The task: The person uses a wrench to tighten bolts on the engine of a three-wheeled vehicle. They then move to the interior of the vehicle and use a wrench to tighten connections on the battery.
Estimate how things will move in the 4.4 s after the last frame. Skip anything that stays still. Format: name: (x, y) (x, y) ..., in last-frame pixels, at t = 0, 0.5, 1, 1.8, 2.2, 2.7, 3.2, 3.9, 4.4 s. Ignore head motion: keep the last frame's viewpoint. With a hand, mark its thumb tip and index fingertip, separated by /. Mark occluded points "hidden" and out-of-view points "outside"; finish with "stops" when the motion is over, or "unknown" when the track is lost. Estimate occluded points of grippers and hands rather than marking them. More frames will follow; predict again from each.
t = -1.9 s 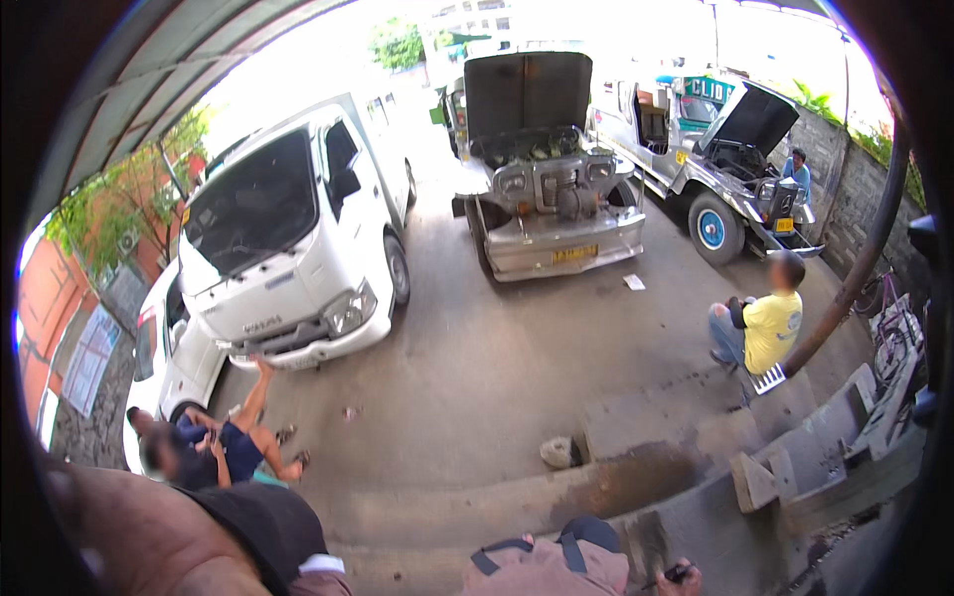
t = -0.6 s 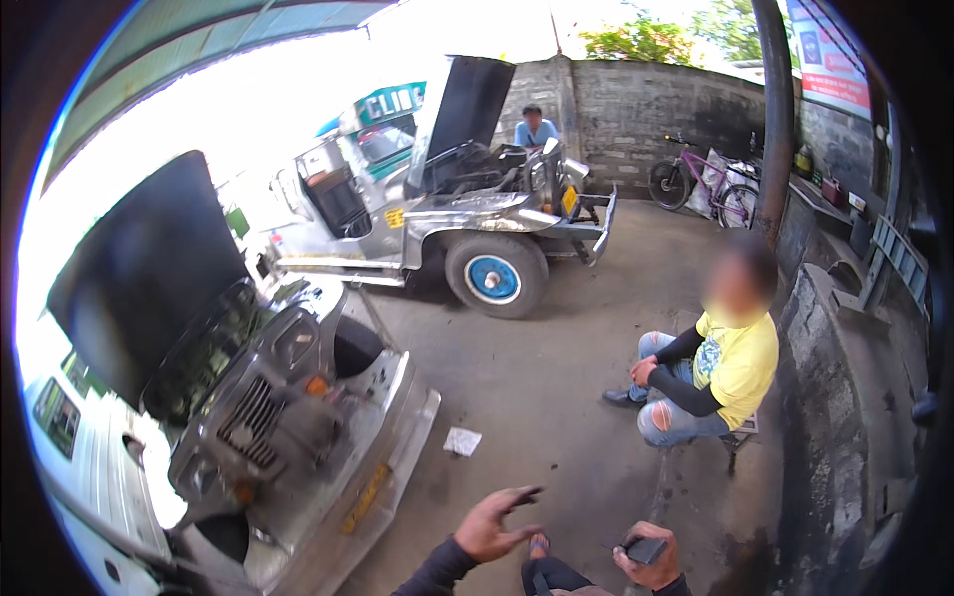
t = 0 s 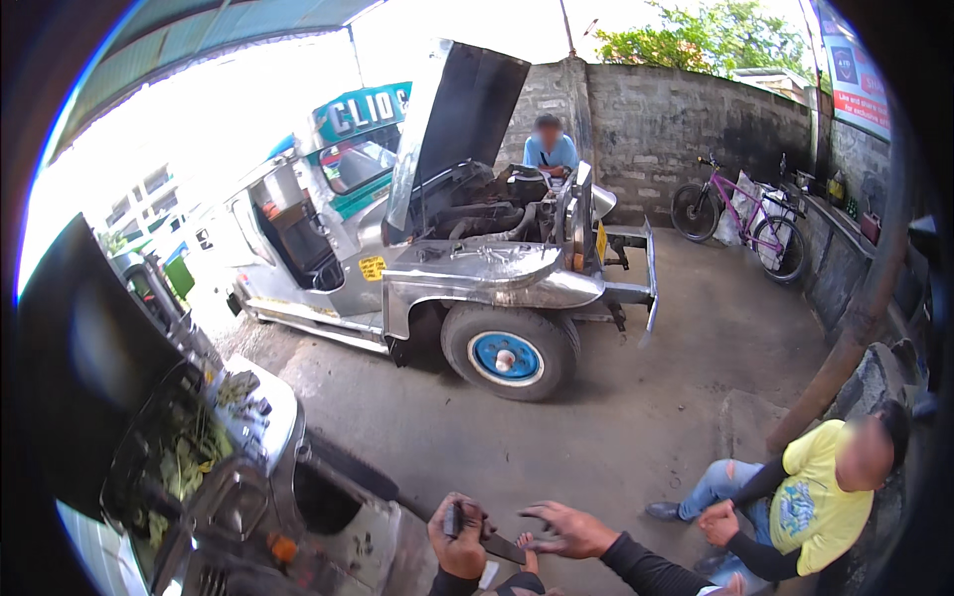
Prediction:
long flat dark steel bar: (489, 542) (418, 207) (454, 167) (492, 204) (490, 197) (492, 205) stops
left hand: (471, 503)/(478, 512) (377, 182)/(387, 198) (449, 155)/(451, 156) (493, 191)/(492, 199) (498, 188)/(494, 196) (496, 193)/(491, 201) (503, 199)/(499, 203) stops
right hand: (532, 547)/(528, 517) (563, 397)/(570, 395) (503, 247)/(507, 247) (506, 236)/(508, 237) (505, 239)/(507, 239) (500, 217)/(501, 215) (506, 208)/(507, 210) (505, 234)/(506, 235) (526, 238)/(528, 236)

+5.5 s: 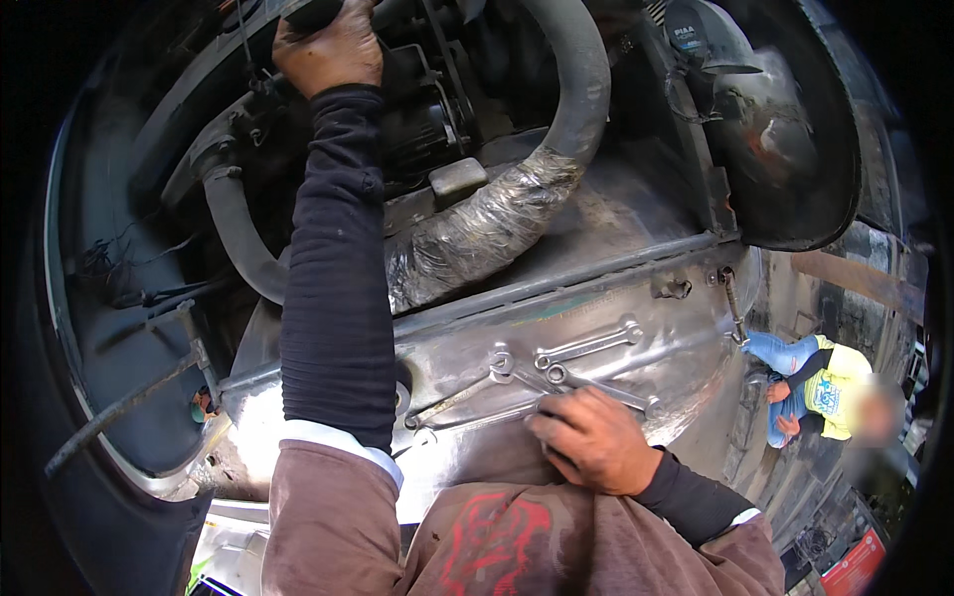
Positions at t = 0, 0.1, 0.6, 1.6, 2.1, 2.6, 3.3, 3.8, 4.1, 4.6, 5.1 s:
long flat dark steel bar: (320, 15) (323, 14) (332, 17) (330, 24) (332, 24) (326, 25) (333, 21) (350, 11) (357, 2) outside (355, 5)
short silver combination wrench: (529, 380) (529, 380) (563, 387) (503, 118) (484, 87) (500, 126) (496, 144) (505, 121) (516, 142) (520, 121) hidden
right hand: (555, 447)/(537, 422) (539, 439)/(523, 415) (550, 407)/(573, 383) (489, 119)/(496, 116) (467, 102)/(479, 100) (482, 129)/(483, 120) (478, 134)/(484, 126) (484, 123)/(488, 119) (493, 143)/(496, 138) (491, 122)/(494, 119) (472, 94)/(487, 94)

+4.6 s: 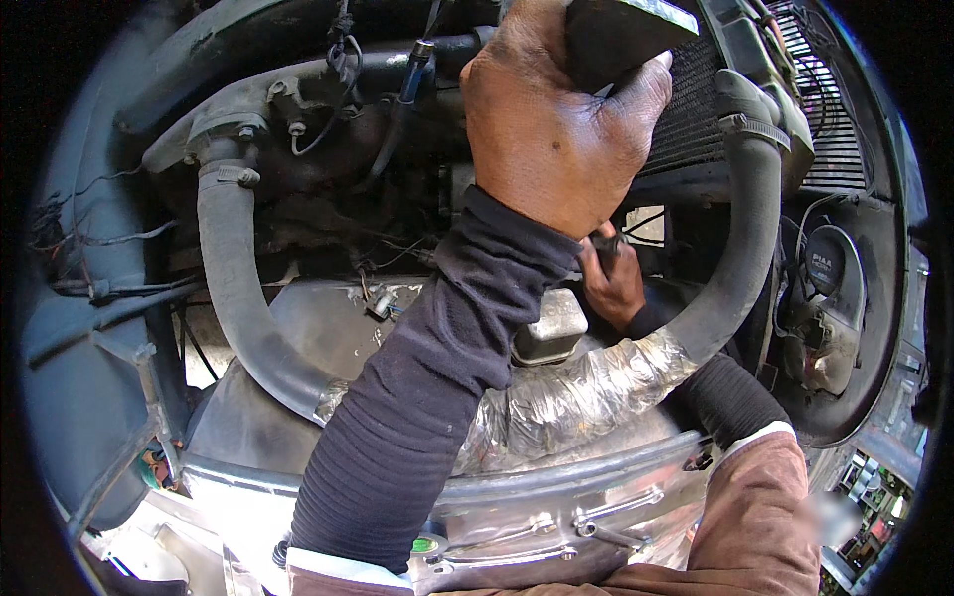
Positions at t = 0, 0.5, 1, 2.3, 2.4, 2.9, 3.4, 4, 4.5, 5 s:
long flat dark steel bar: (614, 45) (596, 51) (614, 51) (573, 54) (575, 49) (563, 51) (557, 56) (550, 44) (560, 52) (567, 48)
short silver combination wrench: (605, 246) hidden hidden (583, 256) (582, 262) (583, 259) (581, 242) (568, 195) (574, 263) (578, 234)
left hand: (663, 65)/(642, 29) (649, 62)/(626, 41) (659, 64)/(643, 38) (630, 78)/(627, 56) (652, 85)/(642, 57) (660, 72)/(624, 53) (650, 74)/(615, 58) (652, 69)/(619, 48) (647, 66)/(595, 53) (652, 75)/(629, 53)
right hand: (580, 239)/(581, 233) (556, 183)/(566, 186) (557, 181)/(566, 191) (571, 257)/(574, 244) (568, 267)/(570, 251) (557, 246)/(566, 235) (567, 243)/(567, 220) (552, 203)/(550, 190) (564, 263)/(569, 245) (560, 231)/(567, 229)

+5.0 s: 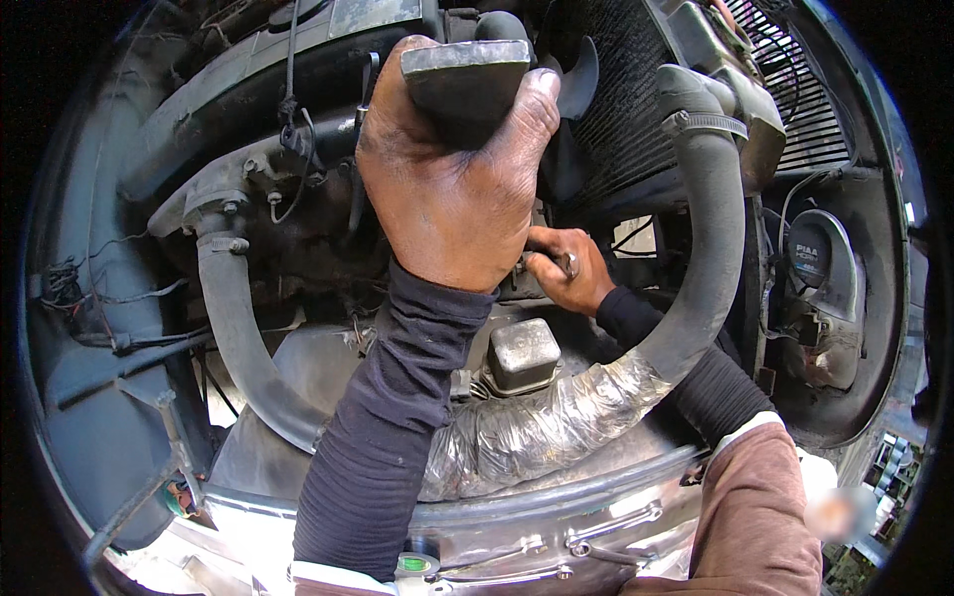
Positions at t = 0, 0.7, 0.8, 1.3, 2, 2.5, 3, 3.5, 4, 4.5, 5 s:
long flat dark steel bar: (464, 97) (447, 87) (453, 99) (443, 101) (452, 86) (448, 110) outside hidden outside (490, 568) (482, 572)
short silver combination wrench: (555, 259) (546, 206) (543, 198) (551, 265) (548, 247) (543, 233) (556, 239) (558, 210) (712, 326) (613, 541) (606, 561)
gray steel combination wrench: (614, 556) (614, 556) (614, 556) (614, 556) (614, 556) (614, 556) (614, 556) (614, 556) (614, 556) (614, 556) (598, 544)
left hand: (556, 99)/(527, 83) (538, 102)/(537, 78) (533, 89)/(510, 73) (543, 92)/(496, 93) (551, 93)/(522, 77) (537, 91)/(491, 97) outside unknown
right hand: (536, 258)/(544, 255) (519, 222)/(513, 224) (516, 216)/(511, 217) (539, 263)/(544, 251) (533, 242)/(532, 234) (530, 233)/(529, 228) (562, 239)/(550, 183) (554, 221)/(535, 183) (721, 302)/(704, 287) (639, 550)/(642, 533) (606, 563)/(595, 550)

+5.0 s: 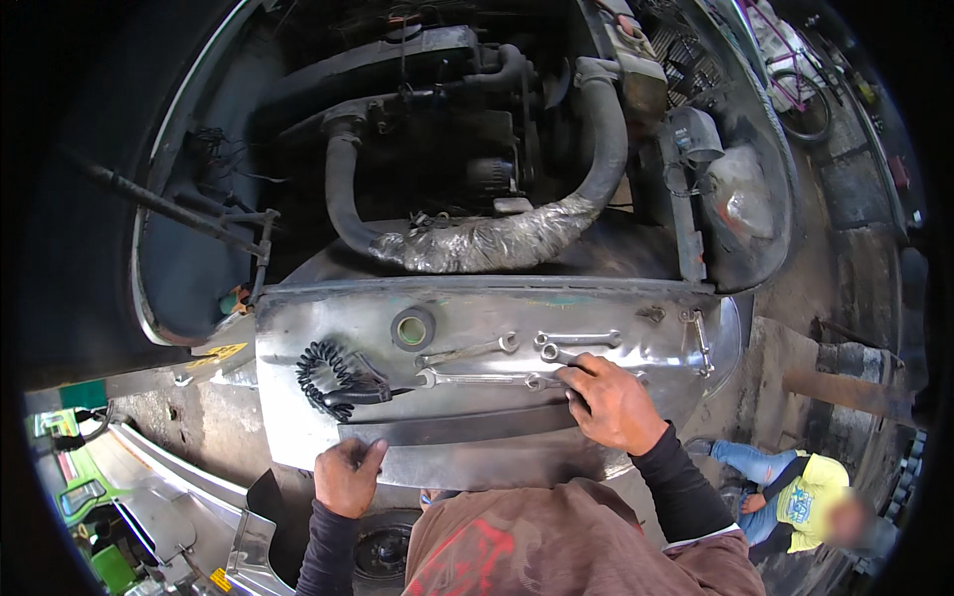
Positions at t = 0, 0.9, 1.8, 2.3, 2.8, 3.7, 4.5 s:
long flat dark steel bar: (470, 426) (529, 407) stops
short silver combination wrench: (578, 390) (646, 267) (531, 155) (524, 165) (505, 154) (525, 162) (524, 161)
gray steel combination wrench: (568, 359) (473, 207) (482, 153) (476, 150) (451, 152) hidden (493, 146)
left hand: (387, 442)/(378, 451) (476, 223)/(471, 202) (499, 146)/(498, 153) (489, 142)/(493, 147) (473, 148)/(479, 150) (501, 147)/(491, 146) (489, 156)/(495, 156)
right hand: (580, 396)/(567, 370) (647, 291)/(642, 272) (533, 169)/(523, 154) (529, 187)/(522, 164) (519, 172)/(514, 156) (532, 179)/(525, 165) (528, 176)/(524, 162)

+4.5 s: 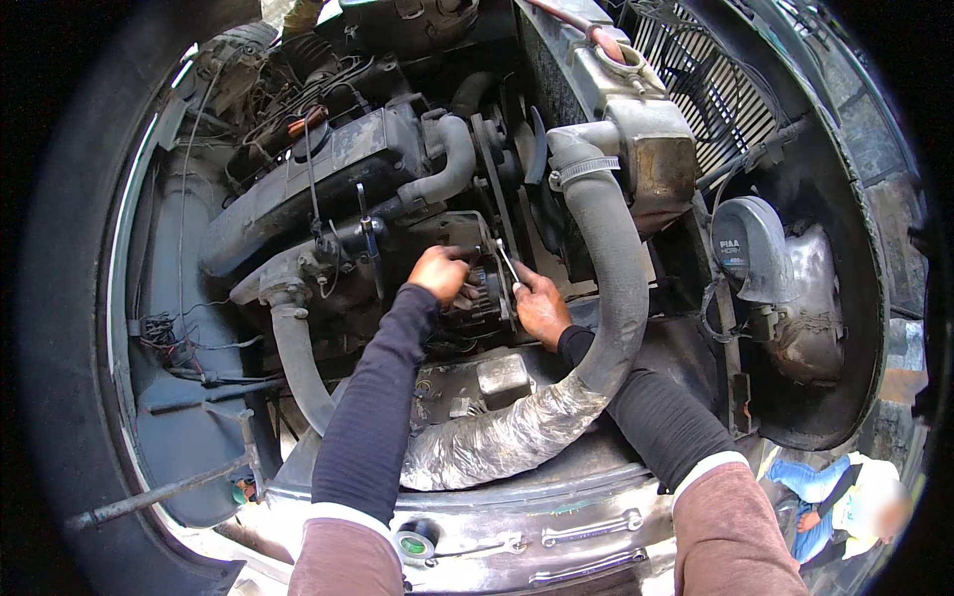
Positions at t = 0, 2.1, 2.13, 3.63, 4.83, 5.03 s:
gray steel combination wrench: (465, 256) (441, 250) (439, 251) (463, 267) (430, 262) (438, 258)
left hand: (462, 273)/(472, 265) (444, 224)/(458, 229) (456, 228)/(458, 233) (444, 266)/(458, 262) (450, 241)/(451, 248) (453, 217)/(459, 228)
right hand: (517, 284)/(510, 262) (520, 277)/(525, 290) (519, 278)/(524, 292) (511, 270)/(514, 285) (496, 294)/(502, 293) (505, 294)/(511, 292)

